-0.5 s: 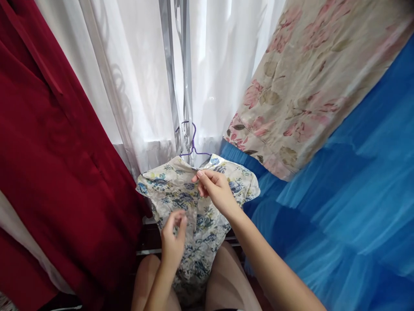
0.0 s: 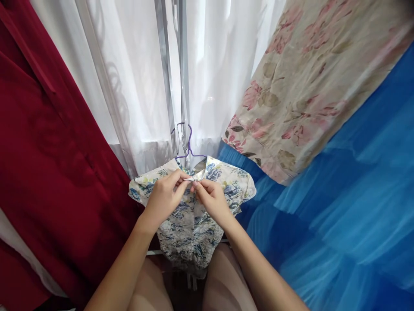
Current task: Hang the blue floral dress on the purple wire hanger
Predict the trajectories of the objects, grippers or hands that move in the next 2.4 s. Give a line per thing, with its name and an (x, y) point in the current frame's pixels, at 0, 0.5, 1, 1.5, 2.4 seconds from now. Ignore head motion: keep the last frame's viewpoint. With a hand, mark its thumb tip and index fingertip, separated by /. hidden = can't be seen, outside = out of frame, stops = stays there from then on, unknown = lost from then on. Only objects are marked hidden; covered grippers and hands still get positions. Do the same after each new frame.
blue floral dress: (193, 214) (185, 207) (204, 221) (214, 230) (206, 251)
left hand: (188, 183)/(191, 182) (128, 167)/(128, 169) (169, 197)/(168, 201) (207, 221)/(207, 222) (165, 242)/(170, 244)
right hand: (194, 182)/(192, 193) (191, 204)/(191, 218) (233, 210)/(230, 217) (207, 245)/(204, 225) (237, 216)/(237, 225)

